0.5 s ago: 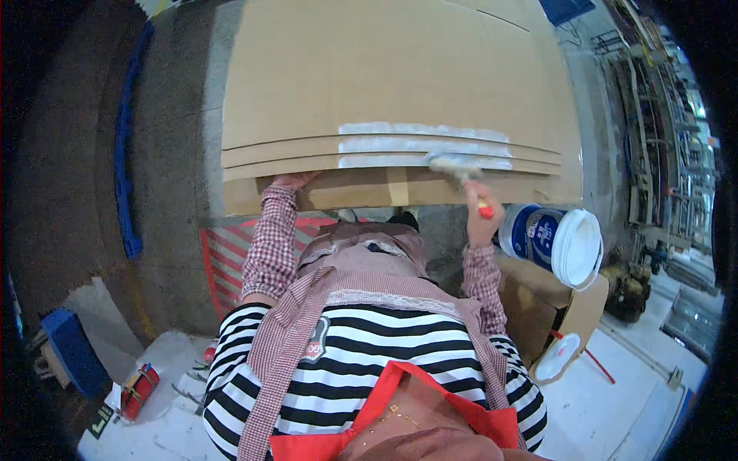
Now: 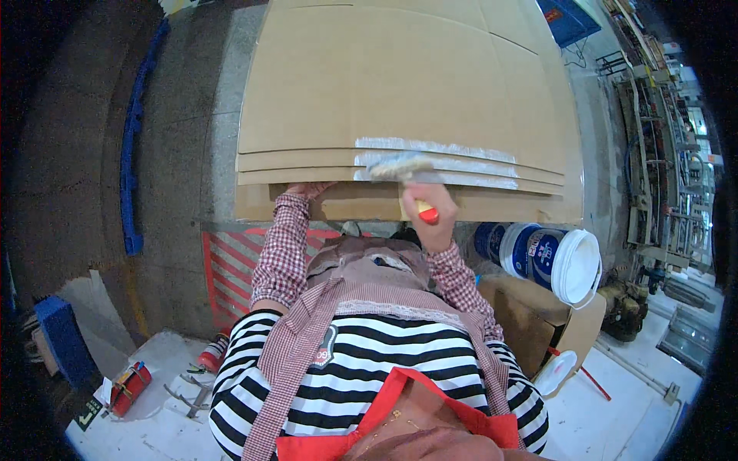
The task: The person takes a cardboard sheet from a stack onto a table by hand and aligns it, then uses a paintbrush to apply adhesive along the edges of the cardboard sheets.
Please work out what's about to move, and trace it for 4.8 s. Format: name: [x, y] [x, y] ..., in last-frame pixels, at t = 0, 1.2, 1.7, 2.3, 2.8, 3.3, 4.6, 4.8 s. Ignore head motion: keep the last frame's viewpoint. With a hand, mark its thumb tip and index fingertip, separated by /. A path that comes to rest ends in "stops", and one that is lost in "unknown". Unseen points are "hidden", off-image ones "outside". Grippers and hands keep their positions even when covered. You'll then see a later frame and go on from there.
paintbrush with red-tipped yellow handle: [407, 180] [562, 381] [595, 338] [609, 298] [614, 303] [606, 311] [604, 323] [604, 317]
right hand: [415, 200]/[418, 196] [553, 396]/[554, 395] [586, 362]/[589, 353] [602, 331]/[603, 320] [604, 337]/[606, 323] [596, 342]/[598, 330] [591, 355]/[593, 346] [592, 349]/[595, 339]

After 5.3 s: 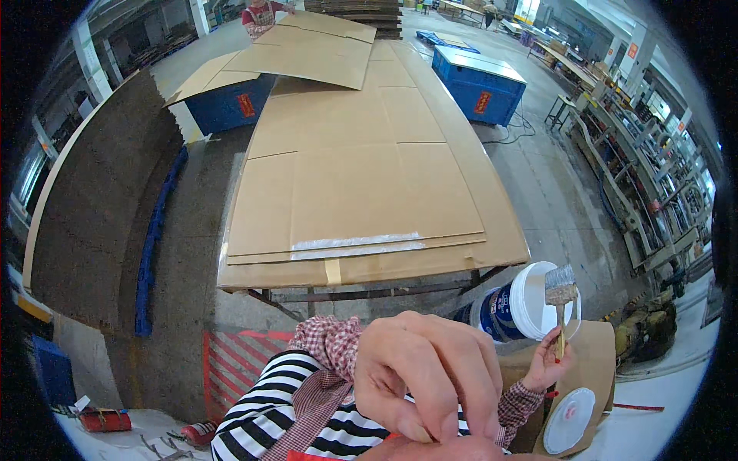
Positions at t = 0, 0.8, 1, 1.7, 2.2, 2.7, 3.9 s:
paintbrush with red-tipped yellow handle: [564, 314] [559, 310] [559, 310] [558, 313] [557, 311] [488, 265] [469, 266]
left hand: [411, 435]/[449, 435] [386, 427]/[428, 427] [388, 426]/[424, 428] unknown

